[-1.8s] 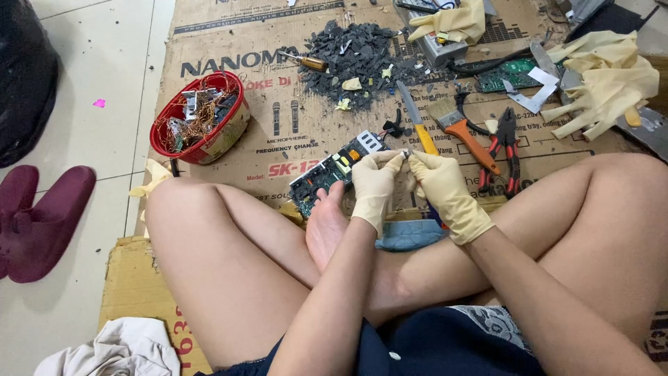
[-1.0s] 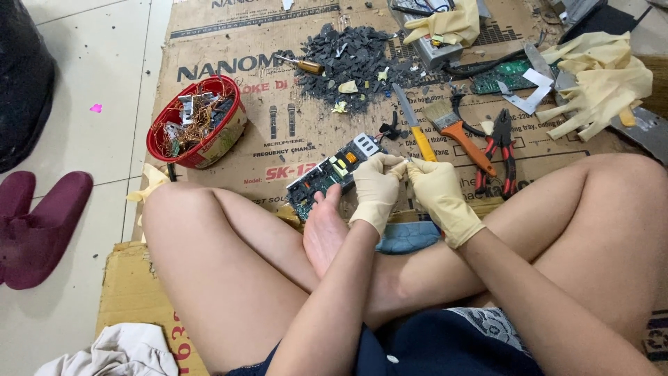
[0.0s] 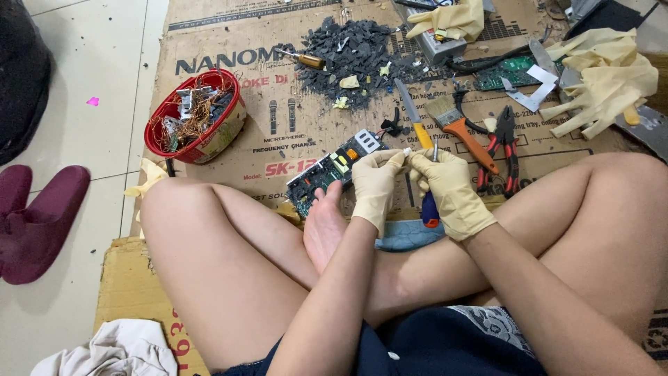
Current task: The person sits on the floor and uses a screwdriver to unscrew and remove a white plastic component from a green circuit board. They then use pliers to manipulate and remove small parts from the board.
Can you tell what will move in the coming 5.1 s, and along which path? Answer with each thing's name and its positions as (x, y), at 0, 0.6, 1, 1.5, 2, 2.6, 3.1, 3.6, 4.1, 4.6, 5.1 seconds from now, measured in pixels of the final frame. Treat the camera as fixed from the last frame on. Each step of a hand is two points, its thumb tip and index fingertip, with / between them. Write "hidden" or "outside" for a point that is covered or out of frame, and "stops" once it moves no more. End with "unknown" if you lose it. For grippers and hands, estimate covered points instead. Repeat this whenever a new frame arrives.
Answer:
blue and orange screwdriver: (431, 198) (439, 197) (443, 196) (439, 180) (421, 190) (407, 220) (409, 192) (391, 176) (424, 165) (414, 204) (404, 203)
green circuit board with slotted heatsink: (333, 172) (333, 172) (333, 172) (333, 172) (338, 169) (348, 166) (348, 161) (345, 164) (351, 169) (346, 176) (343, 180)
small white component: (407, 151) (373, 136) (214, 99) (197, 109) stops
left hand: (404, 153)/(401, 149) (361, 133)/(365, 134) (220, 105)/(219, 103) (297, 142)/(284, 135) (362, 177)/(340, 165) (381, 164)/(352, 153) (383, 179)/(350, 147) (377, 172)/(342, 150) (372, 190)/(355, 159) (370, 196)/(357, 156) (376, 197)/(359, 166)
right hand: (412, 156)/(415, 159) (420, 160)/(422, 169) (420, 159)/(428, 175) (411, 143)/(414, 155) (433, 153)/(419, 166) (389, 188)/(396, 185) (391, 179)/(396, 184) (372, 168)/(379, 172) (409, 142)/(412, 138) (404, 185)/(403, 194) (397, 182)/(397, 194)

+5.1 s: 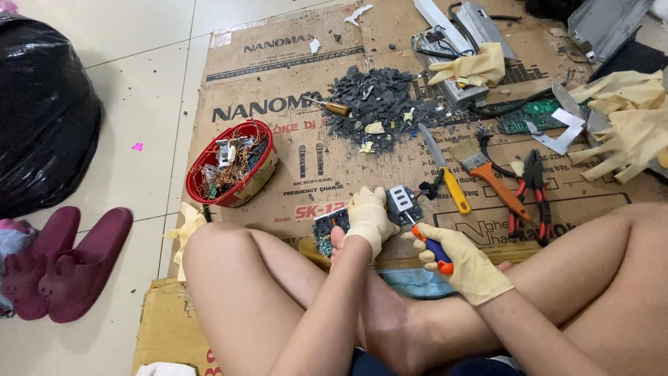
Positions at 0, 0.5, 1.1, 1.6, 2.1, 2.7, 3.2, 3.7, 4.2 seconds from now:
blue and orange screwdriver: (428, 242) (426, 242) (416, 238) (412, 226) (408, 213) (428, 212) (445, 228) stops
left hand: (398, 234)/(381, 203) (397, 233)/(380, 200) (397, 238)/(380, 195) (391, 230)/(377, 194) (393, 228)/(378, 191) (396, 228)/(381, 194) (399, 215)/(402, 206) (394, 203)/(401, 207) (408, 211)/(407, 214)
right hand: (421, 220)/(421, 233) (418, 220)/(421, 233) (406, 217)/(409, 226) (400, 210)/(403, 219) (412, 219)/(417, 214) (423, 225)/(427, 210) (420, 217)/(431, 226) stops

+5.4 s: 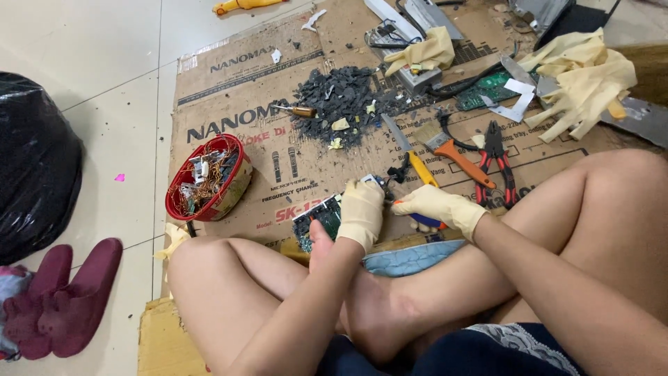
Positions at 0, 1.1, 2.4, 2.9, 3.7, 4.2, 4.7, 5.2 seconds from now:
blue and orange screwdriver: (420, 215) (401, 211) (423, 225) (429, 207) (433, 212) (431, 204) (458, 181) (459, 183)
left hand: (371, 192)/(374, 189) (370, 234)/(374, 183) (369, 231)/(366, 182) (375, 202)/(387, 219) (383, 217)/(393, 223) (420, 231)/(418, 229) (415, 219)/(421, 232) (407, 214)/(413, 227)
right hand: (397, 211)/(400, 212) (401, 217)/(415, 216) (422, 236)/(424, 226) (428, 217)/(430, 205) (430, 220)/(437, 210) (430, 215)/(441, 205) (459, 200)/(459, 196) (458, 195)/(461, 197)

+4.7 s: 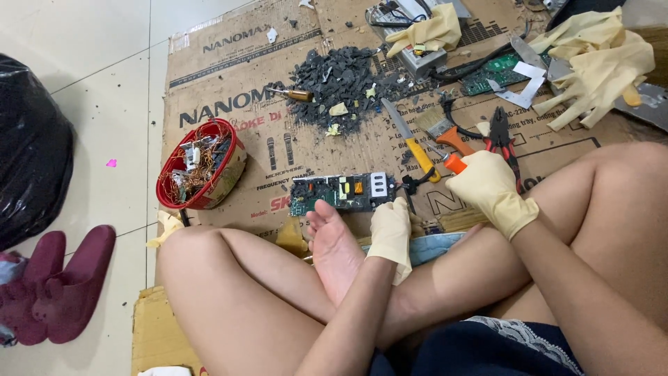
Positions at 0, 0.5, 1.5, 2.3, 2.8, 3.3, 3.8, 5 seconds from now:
blue and orange screwdriver: (455, 164) (456, 165) (438, 180) (419, 206) (413, 209) (410, 207) (408, 209) (398, 204)
left hand: (411, 202)/(416, 216) (403, 198)/(409, 211) (359, 174)/(344, 174) (372, 216)/(338, 167) (373, 217)/(346, 173) (372, 217)/(352, 183) stops
right hand: (455, 183)/(456, 179) (455, 179)/(458, 180) (439, 191)/(445, 192) (414, 215)/(419, 203) (412, 222)/(414, 208) (410, 219)/(415, 210) (406, 220)/(416, 213) (406, 211)/(414, 205)

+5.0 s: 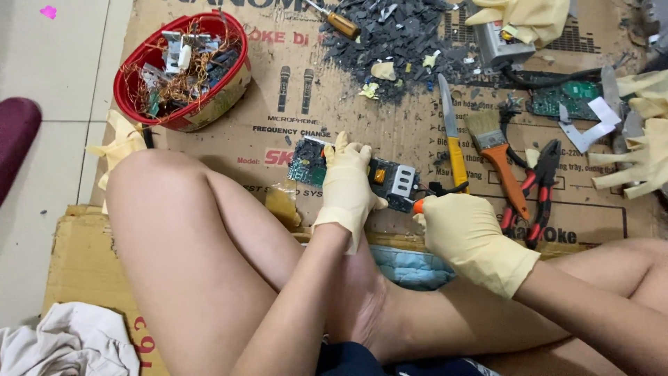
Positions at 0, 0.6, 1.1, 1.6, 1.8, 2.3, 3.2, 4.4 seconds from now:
blue and orange screwdriver: (420, 207) (432, 204) (429, 203) (440, 202) (441, 202) (441, 199) (443, 201) (455, 210)
green circuit board with slotted heatsink: (354, 173) (355, 179) (367, 190) stops
left hand: (385, 213)/(367, 160) (387, 217)/(370, 156) (400, 211)/(372, 162) (393, 177)/(421, 190) (386, 170)/(397, 180) (386, 166)/(406, 171) (381, 165)/(395, 181) (383, 181)/(381, 172)
right hand: (427, 219)/(437, 214) (429, 221)/(430, 200) (427, 217)/(430, 198) (431, 212)/(435, 196) (431, 214)/(435, 201) (433, 213)/(437, 197) (429, 215)/(436, 195) (443, 226)/(450, 205)

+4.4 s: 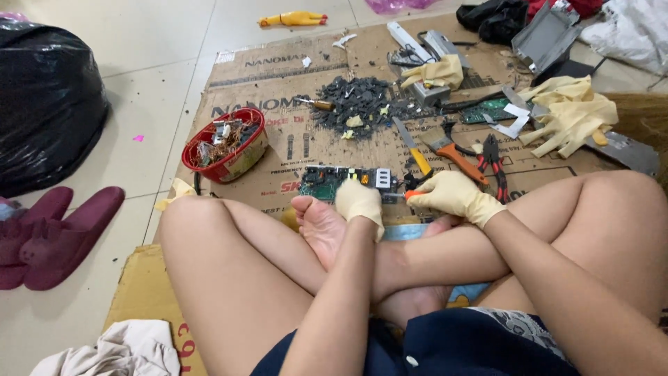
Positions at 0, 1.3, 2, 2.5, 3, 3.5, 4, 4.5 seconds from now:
blue and orange screwdriver: (414, 194) (415, 191) (407, 198) (409, 197) (411, 194) (400, 199) (392, 196) (396, 195)
left hand: (363, 194)/(362, 193) (384, 211)/(354, 179) (375, 209)/(360, 179) (373, 212)/(358, 179) stops
right hand: (408, 205)/(413, 196) (412, 196)/(415, 208) (406, 205)/(415, 207) (410, 201)/(417, 209) (412, 194)/(417, 202) (403, 203)/(411, 209) (396, 200)/(401, 206) (386, 192)/(387, 195)

